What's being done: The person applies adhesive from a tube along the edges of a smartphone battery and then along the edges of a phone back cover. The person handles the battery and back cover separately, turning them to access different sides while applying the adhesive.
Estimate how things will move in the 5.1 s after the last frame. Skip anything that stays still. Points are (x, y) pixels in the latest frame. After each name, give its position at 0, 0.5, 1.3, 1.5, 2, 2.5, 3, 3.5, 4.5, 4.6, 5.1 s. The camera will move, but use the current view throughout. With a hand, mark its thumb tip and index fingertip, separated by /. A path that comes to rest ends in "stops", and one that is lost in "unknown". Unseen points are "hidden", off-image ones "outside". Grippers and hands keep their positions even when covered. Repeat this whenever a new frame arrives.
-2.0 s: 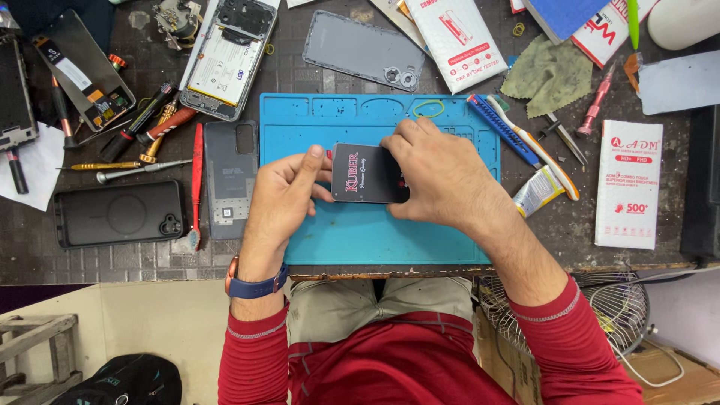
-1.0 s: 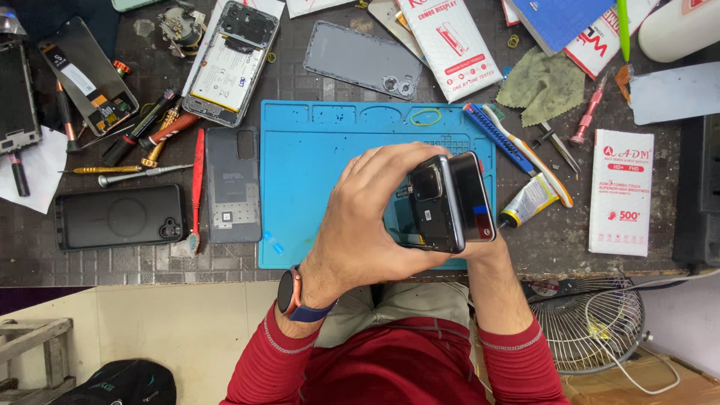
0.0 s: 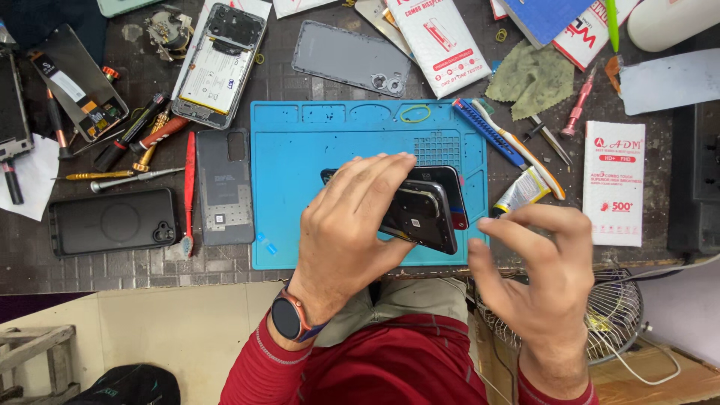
left hand: (409, 225)/(407, 157) (414, 229)/(418, 163) (410, 231)/(416, 166) (411, 232)/(417, 166) (412, 228)/(421, 164) (417, 221)/(424, 161) stops
right hand: (478, 238)/(493, 222) (482, 231)/(473, 209) (475, 232)/(476, 208) (474, 236)/(475, 210) (478, 236)/(480, 210) (474, 223)/(482, 205) (476, 221)/(488, 214) (479, 212)/(479, 198) (479, 219)/(480, 202) (475, 214)/(483, 200) (477, 211)/(485, 199)

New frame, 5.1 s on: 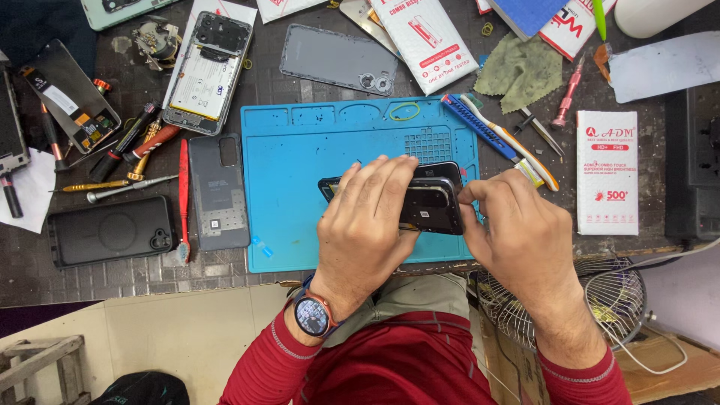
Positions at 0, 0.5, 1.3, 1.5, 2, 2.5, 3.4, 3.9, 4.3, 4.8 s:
black smartphone with Kuber display: (396, 199) (400, 200) (398, 198) (398, 198) (398, 196) (398, 200) (397, 201) (399, 200) (398, 192) (411, 208)
left hand: (410, 218)/(410, 158) (416, 216)/(414, 158) (412, 214)/(410, 157) (415, 214)/(411, 157) (413, 213)/(411, 158) (414, 216)/(410, 162) (414, 218)/(410, 161) (414, 215)/(407, 160) (413, 211)/(401, 153) (428, 263)/(424, 174)
right hand: (467, 205)/(474, 193) (468, 209)/(477, 198) (469, 203)/(463, 194) (474, 204)/(465, 195) (472, 211)/(465, 197) (465, 209)/(469, 194) (469, 208)/(468, 199) (461, 212)/(472, 210) (490, 229)/(499, 230) (542, 181)/(537, 168)

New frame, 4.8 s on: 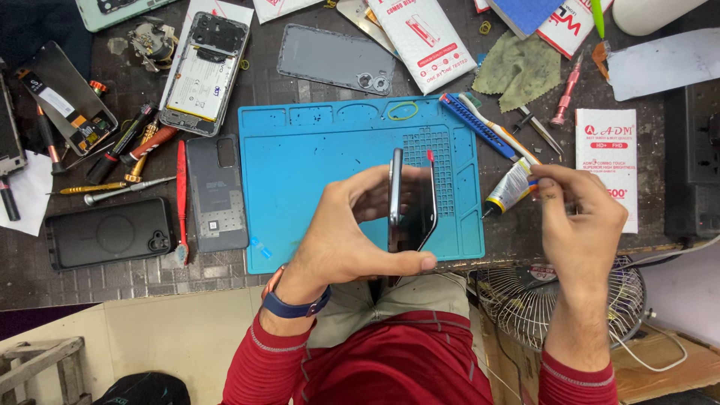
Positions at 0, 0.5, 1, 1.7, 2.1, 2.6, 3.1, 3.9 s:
black smartphone with Kuber display: (409, 207) (401, 230) (409, 239) (403, 291) (424, 258) (424, 197) (414, 196) (412, 195)
left hand: (427, 263)/(423, 173) (411, 257)/(434, 198) (418, 264)/(447, 216) (433, 275)/(461, 249) (431, 214)/(454, 225) (367, 181)/(354, 160) (375, 240)/(358, 177) (371, 237)/(354, 182)
right hand: (542, 178)/(538, 164) (639, 170)/(633, 155) (583, 214)/(634, 200) (442, 251)/(412, 225) (467, 230)/(441, 192) (459, 217)/(440, 161) (449, 220)/(426, 154) (444, 223)/(416, 157)

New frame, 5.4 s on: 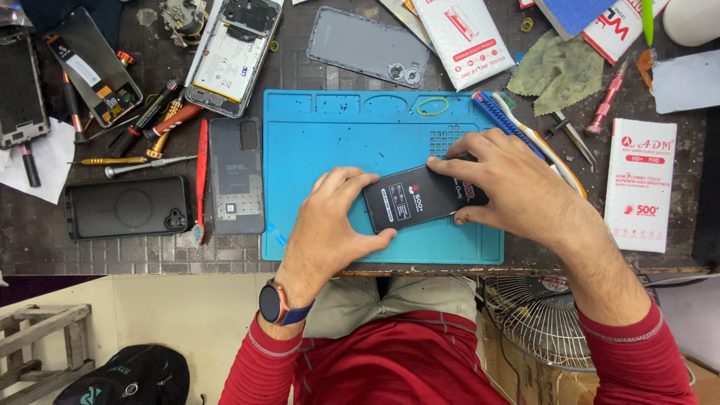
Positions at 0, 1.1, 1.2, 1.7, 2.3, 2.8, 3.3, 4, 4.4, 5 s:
black smartphone with Kuber display: (430, 194) (446, 201) (447, 201) (457, 196) (466, 211) (462, 211) (439, 230) (436, 232) (436, 246) (461, 223)
left hand: (388, 234)/(374, 179) (436, 211)/(433, 188) (437, 210)/(434, 191) (426, 200)/(425, 185) (431, 224)/(428, 207) (427, 226)/(414, 196) (425, 244)/(415, 207) (420, 235)/(411, 217) (364, 237)/(360, 216) (287, 209)/(318, 203)
right hand: (459, 226)/(428, 162) (453, 217)/(457, 182) (453, 214)/(459, 180) (480, 190)/(502, 166) (476, 223)/(487, 194) (464, 226)/(487, 209) (441, 239)/(449, 224) (436, 240)/(455, 222) (466, 258)/(493, 253) (479, 233)/(517, 226)

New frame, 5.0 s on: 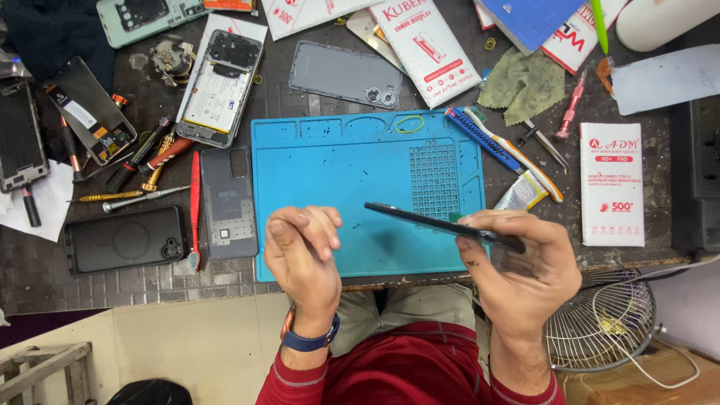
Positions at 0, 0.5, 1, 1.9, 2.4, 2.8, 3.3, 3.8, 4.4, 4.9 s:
black smartphone with Kuber display: (446, 226) (432, 233) (409, 244) (402, 243) (386, 221) (381, 209) (374, 214) (367, 214) stops
dark grey phone back cover: (229, 202) (229, 202) (229, 202) (229, 202) (229, 202) (225, 198) (230, 199) (216, 199) (370, 203) (405, 236)
yellow and white adhesive tube: (521, 196) (521, 196) (521, 196) (521, 196) (521, 196) (521, 196) (521, 196) (521, 196) (527, 215) (497, 258)
left hand: (278, 224)/(308, 216) (430, 241)/(416, 215) (407, 252)/(395, 238) (382, 260)/(373, 245) (297, 226)/(302, 234) (256, 231)/(235, 219) (265, 235)/(210, 220) (233, 225)/(221, 210) (335, 201)/(395, 203) (374, 213)/(427, 242)
right hand: (463, 234)/(497, 224) (419, 237)/(428, 219) (417, 252)/(411, 231) (395, 249)/(429, 230) (397, 239)/(398, 234) (375, 235)/(369, 228) (371, 254)/(361, 240) (525, 200)/(576, 170) (523, 230)/(525, 199) (499, 258)/(496, 247)

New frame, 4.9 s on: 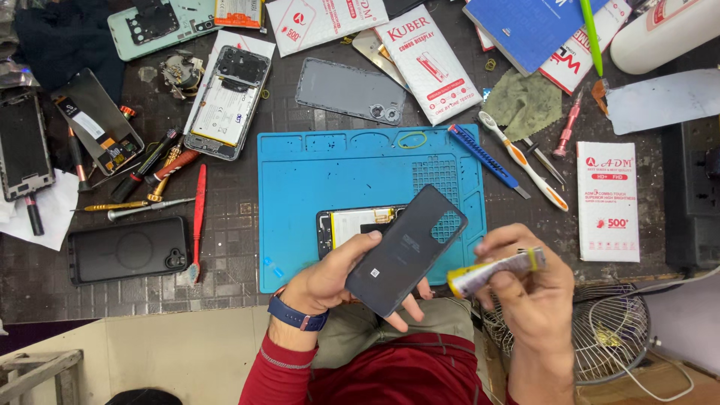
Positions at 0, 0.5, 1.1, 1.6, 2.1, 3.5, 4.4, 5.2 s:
dark grey phone back cover: (406, 251) (408, 253) (408, 251) (411, 252) (409, 254) (410, 254) (408, 248) (372, 202)
yellow and white adhesive tube: (495, 271) (420, 265) (417, 262) (430, 250) (445, 237) (430, 261) (401, 268) (466, 284)
left hand: (376, 229)/(426, 257) (375, 226)/(423, 248) (370, 218)/(424, 249) (371, 217)/(426, 253) (370, 219)/(422, 270) (370, 221)/(424, 259) (357, 218)/(413, 238) (330, 207)/(412, 196)
right hand: (497, 272)/(493, 261) (425, 264)/(414, 244) (422, 264)/(417, 242) (431, 249)/(430, 229) (448, 239)/(445, 219) (442, 258)/(438, 236) (407, 272)/(403, 249) (462, 283)/(459, 270)

